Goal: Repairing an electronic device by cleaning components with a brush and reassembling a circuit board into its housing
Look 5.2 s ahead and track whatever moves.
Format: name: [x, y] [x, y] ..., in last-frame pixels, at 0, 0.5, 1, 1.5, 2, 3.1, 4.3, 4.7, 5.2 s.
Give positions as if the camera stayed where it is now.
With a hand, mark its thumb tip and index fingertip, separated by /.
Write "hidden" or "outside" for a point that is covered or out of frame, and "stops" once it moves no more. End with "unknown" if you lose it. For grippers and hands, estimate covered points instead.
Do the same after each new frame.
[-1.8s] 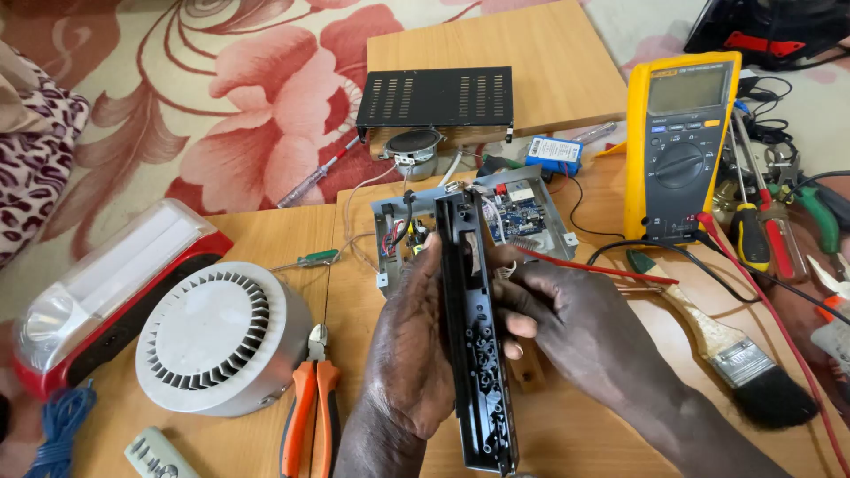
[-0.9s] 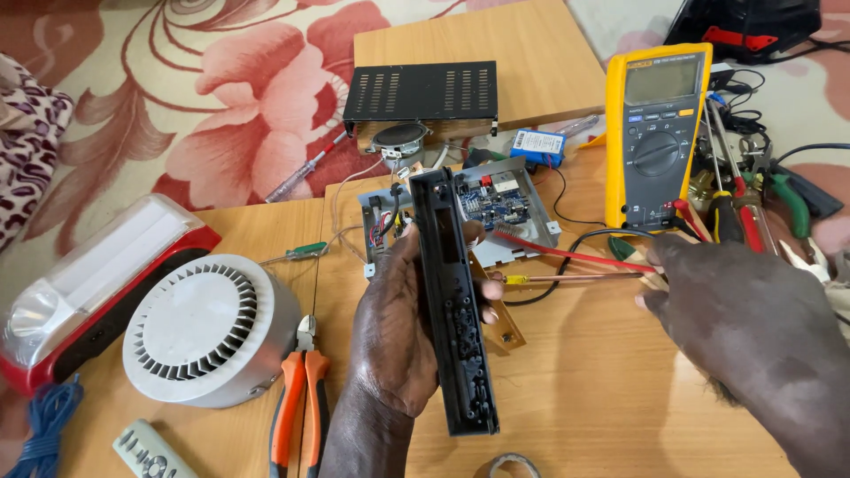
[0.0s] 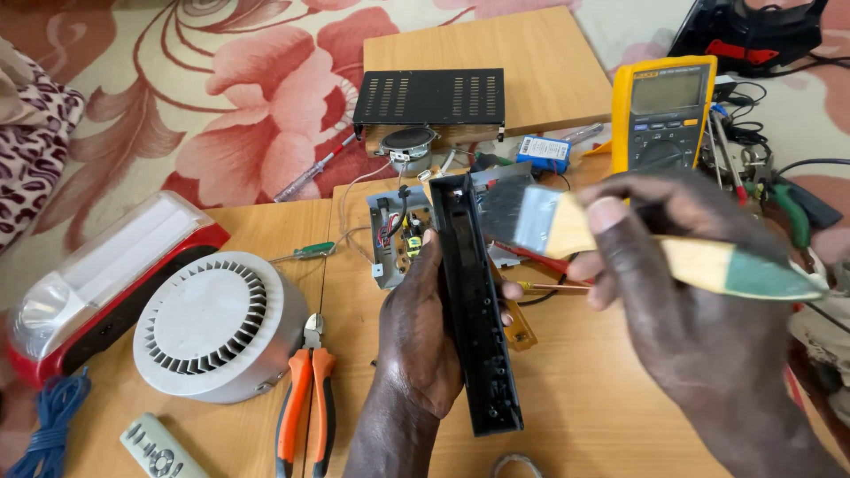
black plastic front panel: [475, 304] [482, 310] [490, 311] [467, 293] [447, 290] [477, 310] [428, 281] [427, 282] [445, 299]
wooden-handled paintbrush: [624, 242] [562, 267] [574, 266] [554, 340] [586, 329] [639, 289] stops
long green and orange circuit board with ribbon cables: [502, 289] [502, 289] [502, 289] [502, 289] [502, 289] [517, 276] [453, 266] [446, 266] [455, 283]
left hand: [432, 231]/[482, 245] [437, 230]/[480, 238] [445, 231]/[500, 251] [412, 220]/[481, 212] [386, 219]/[454, 202] [429, 223]/[512, 227] [373, 232]/[422, 218] [380, 233]/[432, 215] [384, 231]/[442, 221]
right hand: [599, 203]/[592, 196] [532, 246]/[507, 229] [540, 234]/[539, 207] [526, 295]/[499, 318] [545, 273]/[582, 319] [498, 259]/[506, 294] [463, 298]/[469, 253] [459, 308]/[454, 262] [476, 301]/[460, 267]

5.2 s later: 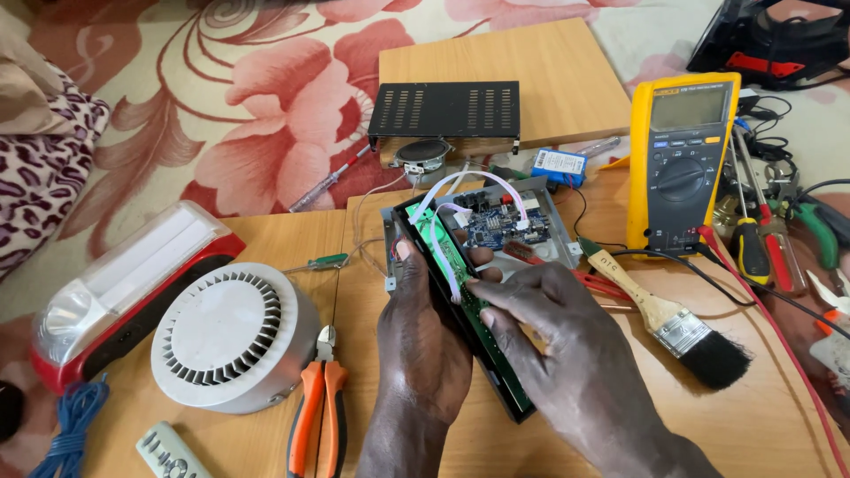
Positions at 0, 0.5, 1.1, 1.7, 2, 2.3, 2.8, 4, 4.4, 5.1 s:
black plastic front panel: [460, 316] [446, 318] [462, 313] [472, 276] [478, 270] [480, 269] [478, 277] [533, 260] [531, 258] [525, 261]
long green and orange circuit board with ribbon cables: [471, 303] [461, 303] [481, 296] [487, 265] [490, 258] [495, 257] [487, 264] hidden hidden hidden
left hand: [401, 247]/[458, 237] [389, 243]/[455, 228] [445, 251]/[469, 243] [500, 294]/[494, 228] [500, 289]/[494, 240] [501, 289]/[498, 236] [489, 266]/[493, 240] [501, 266]/[502, 239] [512, 268]/[496, 236] [513, 271]/[496, 234]
right hand: [492, 319]/[476, 284] [473, 346]/[473, 308] [485, 333]/[480, 271] [495, 317]/[501, 264] [502, 314]/[507, 266] [502, 312]/[510, 267] [496, 321]/[501, 275] [570, 272]/[531, 250] [569, 270]/[532, 250] [559, 274]/[526, 249]

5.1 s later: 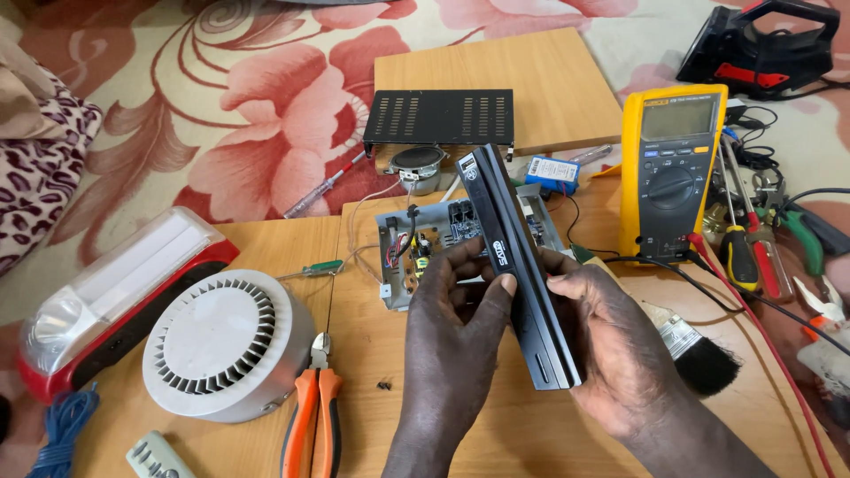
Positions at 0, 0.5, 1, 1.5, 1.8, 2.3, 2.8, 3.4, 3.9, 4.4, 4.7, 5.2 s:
black plastic front panel: [519, 268] [516, 269] [511, 272] [478, 279] [481, 302] [505, 321] [511, 328] [520, 351] [525, 350] [514, 339] stops
long green and orange circuit board with ribbon cables: hidden hidden hidden [492, 275] [498, 298] [519, 324] [520, 328] [534, 348] [568, 337] [705, 314] [704, 307] [666, 327]
left hand: [507, 279]/[490, 241] [511, 298]/[489, 277] [507, 301]/[483, 278] [459, 264]/[478, 250] [462, 264]/[505, 269] [535, 293]/[543, 301] [529, 300]/[541, 314] [573, 306]/[565, 320] [521, 269]/[561, 257] [473, 257]/[543, 366] [472, 255]/[545, 368] [481, 261]/[562, 312]
right hand: [552, 281]/[520, 256] [553, 283]/[527, 255] [549, 285]/[520, 255] [518, 285]/[503, 265] [516, 285]/[500, 266] [535, 267]/[527, 239] [549, 252]/[548, 216] [555, 243]/[548, 232] [599, 220]/[607, 213] [625, 220]/[611, 208] [621, 224]/[614, 217] [636, 206]/[618, 202]

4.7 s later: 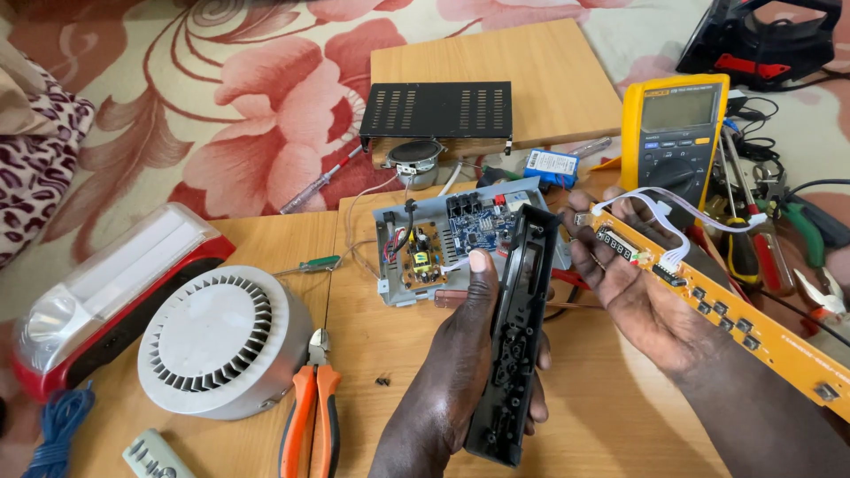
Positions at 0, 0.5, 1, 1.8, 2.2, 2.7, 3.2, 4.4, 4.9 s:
black plastic front panel: [513, 333] [519, 333] [539, 338] [534, 345] [539, 339] [532, 351] [545, 342] [533, 289] [479, 237]
long green and orange circuit board with ribbon cables: [707, 301] [668, 322] [573, 337] [557, 337] [563, 340] [556, 346] [556, 342] [533, 274] [469, 236]
left hand: [473, 249]/[546, 364] [481, 256]/[563, 307] [521, 265]/[558, 258] [532, 274]/[575, 328] [536, 279]/[578, 317] [536, 304]/[580, 336] [563, 327]/[589, 297] [529, 287]/[537, 302] [467, 263]/[460, 261]
right hand: [623, 217]/[615, 211] [639, 199]/[620, 195] [607, 213]/[596, 199] [581, 224]/[573, 213] [601, 220]/[594, 204] [580, 224]/[579, 210] [572, 223]/[568, 210] [558, 247]/[558, 203] [490, 303]/[490, 251]

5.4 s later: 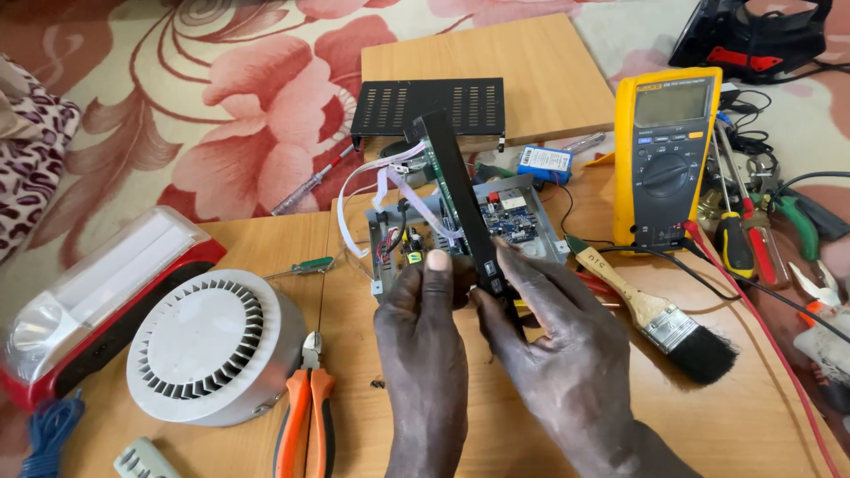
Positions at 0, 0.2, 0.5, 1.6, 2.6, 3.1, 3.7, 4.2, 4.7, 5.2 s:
black plastic front panel: [473, 228] [442, 246] [448, 249] [453, 234] [384, 277] [358, 266] [359, 261] [385, 256] [404, 252] [416, 247]
long green and orange circuit board with ribbon cables: [454, 219] hidden hidden hidden [387, 259] [366, 252] [368, 246] [394, 241] [421, 236] [430, 235]
left hand: [437, 255]/[475, 268] [466, 255]/[461, 283] [447, 259]/[447, 266] [456, 255]/[460, 254] [420, 283]/[425, 241] [387, 264]/[384, 239] [384, 260]/[387, 231] [410, 260]/[411, 228] [443, 294]/[442, 241] [451, 288]/[446, 228]
right hand: [484, 291]/[500, 243] [478, 293]/[473, 254] [504, 288]/[511, 225] [505, 283]/[499, 244] [454, 331]/[432, 301] [432, 401]/[434, 386] [455, 381]/[458, 376] [469, 323]/[456, 316] [471, 337]/[458, 331] [483, 297]/[479, 293]

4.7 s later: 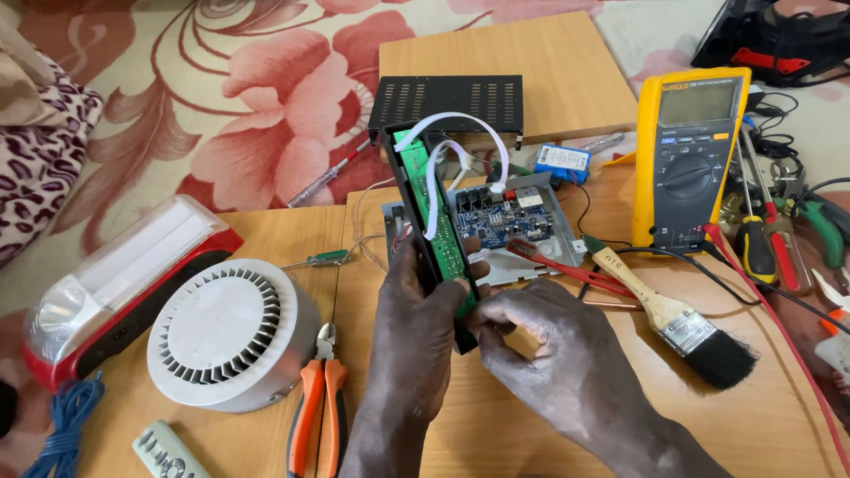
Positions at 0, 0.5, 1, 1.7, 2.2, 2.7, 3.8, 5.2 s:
black plastic front panel: [422, 247] [435, 242] [444, 243] [439, 244] [441, 246] [395, 236] [373, 242] [412, 230]
long green and orange circuit board with ribbon cables: [440, 231] [450, 230] [458, 233] [455, 233] [455, 235] [404, 224] [383, 229] [427, 213]
left hand: [460, 290]/[460, 237] [470, 283]/[465, 224] [474, 291]/[480, 229] [474, 284]/[481, 248] [476, 286]/[481, 259] [430, 276]/[436, 229] [413, 268]/[405, 226] [450, 274]/[452, 225]
right hand: [488, 333]/[475, 326] [501, 294]/[496, 290] [496, 305]/[489, 295] [492, 316]/[491, 290] [498, 320]/[493, 288] [477, 330]/[481, 326] [445, 369]/[452, 370] [469, 323]/[473, 317]

